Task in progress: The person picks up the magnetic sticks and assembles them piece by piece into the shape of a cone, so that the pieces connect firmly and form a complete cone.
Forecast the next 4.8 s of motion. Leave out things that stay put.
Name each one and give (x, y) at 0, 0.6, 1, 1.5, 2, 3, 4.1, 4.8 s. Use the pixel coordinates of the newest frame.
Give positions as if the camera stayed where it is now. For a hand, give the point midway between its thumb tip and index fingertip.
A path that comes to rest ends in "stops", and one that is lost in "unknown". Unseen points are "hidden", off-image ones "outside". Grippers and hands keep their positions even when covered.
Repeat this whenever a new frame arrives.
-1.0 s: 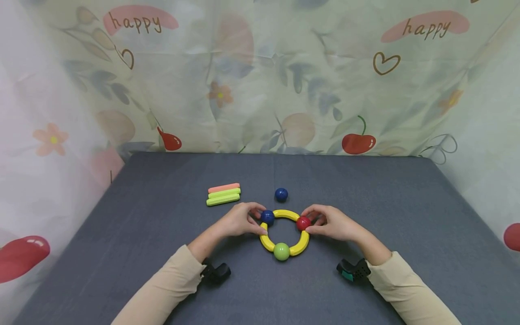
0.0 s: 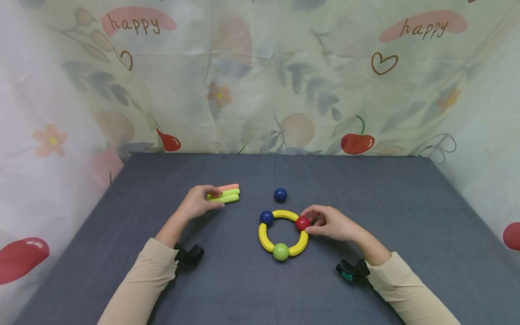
lime green magnetic stick: (223, 200) (223, 205) (229, 201) (245, 198) (253, 197) (265, 202) stops
left hand: (224, 197) (224, 202) (229, 201) (245, 198) (254, 197) (264, 203) stops

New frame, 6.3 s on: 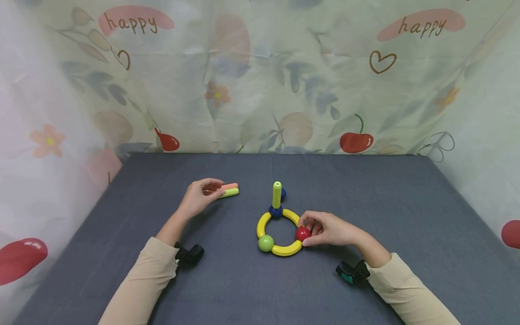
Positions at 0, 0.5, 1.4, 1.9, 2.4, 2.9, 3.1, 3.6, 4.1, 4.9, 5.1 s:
lime green magnetic stick: (225, 193) (223, 194) (223, 200) (228, 195) (240, 201) (251, 209) (253, 212) (261, 220) (263, 223) (264, 228) (265, 229)
left hand: (226, 187) (225, 190) (224, 197) (229, 194) (241, 199) (251, 206) (254, 209) (260, 218) (262, 221) (264, 226) (264, 226)

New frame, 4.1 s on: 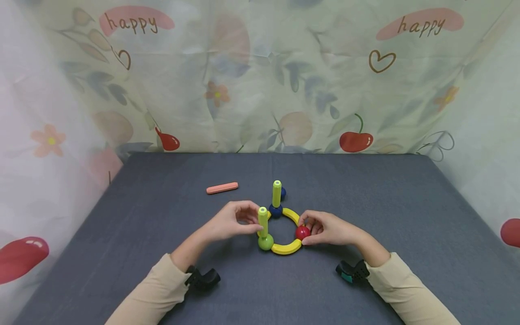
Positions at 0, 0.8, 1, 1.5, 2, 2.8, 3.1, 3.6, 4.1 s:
lime green magnetic stick: (277, 193) (277, 193) (277, 193) (277, 193) (277, 193) (290, 190) (295, 191) (303, 194) (309, 197)
lime green magnetic stick: (262, 222) (264, 227) (265, 227) (265, 227) (264, 228) (264, 214) (263, 209) (266, 203) (271, 198)
left hand: (262, 220) (264, 224) (264, 225) (264, 226) (264, 225) (238, 197) (230, 189) (222, 182) (221, 186)

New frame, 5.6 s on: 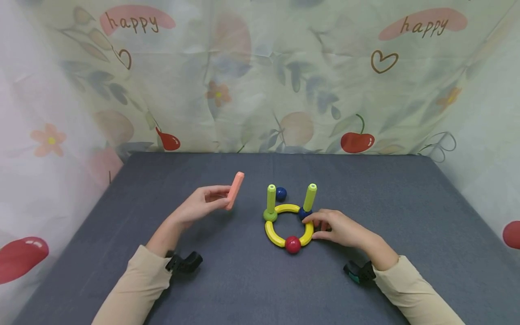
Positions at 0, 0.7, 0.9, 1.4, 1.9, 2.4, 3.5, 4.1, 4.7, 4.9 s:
yellow magnetic ring with three colored balls: (289, 227) (286, 229) (285, 229) (283, 230) (283, 230) (283, 230) (279, 230) (272, 230) (246, 221) (241, 218)
lime green magnetic stick: (310, 198) (311, 204) (310, 206) (309, 208) (309, 208) (309, 208) (302, 205) (292, 201) (263, 192) (257, 188)
lime green magnetic stick: (271, 199) (272, 196) (272, 196) (271, 196) (271, 195) (271, 195) (263, 199) (253, 202) (225, 195) (220, 192)
pink magnetic stick: (234, 191) (251, 207) (258, 212) (271, 226) (276, 232) (278, 232) (277, 234) (275, 236) (245, 225) (240, 221)
left hand: (233, 193) (254, 212) (261, 216) (272, 228) (278, 233) (277, 233) (262, 210) (255, 216) (230, 208) (225, 206)
right hand: (306, 229) (303, 234) (302, 235) (300, 237) (299, 237) (300, 237) (295, 237) (292, 233) (295, 210) (292, 200)

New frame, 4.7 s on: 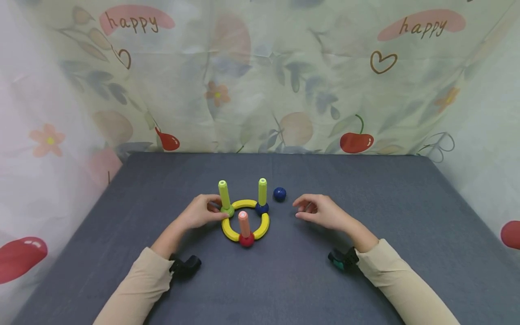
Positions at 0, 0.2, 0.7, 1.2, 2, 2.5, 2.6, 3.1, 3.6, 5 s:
yellow magnetic ring with three colored balls: (245, 221) (240, 218) (239, 215) (239, 215) (254, 219) (270, 223) (272, 224) stops
lime green magnetic stick: (262, 192) (256, 188) (254, 186) (254, 185) (270, 189) (288, 194) (290, 195) (292, 196) (290, 197) (286, 200)
lime green magnetic stick: (224, 195) (219, 192) (217, 190) (217, 190) (233, 194) (250, 197) (252, 197) (255, 198) (259, 199) (265, 202)
pink magnetic stick: (245, 225) (239, 220) (238, 216) (238, 216) (256, 222) (274, 226) (277, 227) stops
dark blue magnetic ball: (279, 194) (279, 194) (279, 194) (280, 195) (294, 182) (295, 176) (295, 177) (295, 179) (290, 181) (278, 187)
left hand: (229, 208) (225, 206) (222, 203) (222, 204) (237, 207) (253, 211) (254, 211) (257, 207) (260, 203) (265, 204)
right hand: (294, 210) (291, 200) (280, 189) (277, 193) (291, 179) (293, 174) (293, 175) (293, 177) (288, 179) (276, 192)

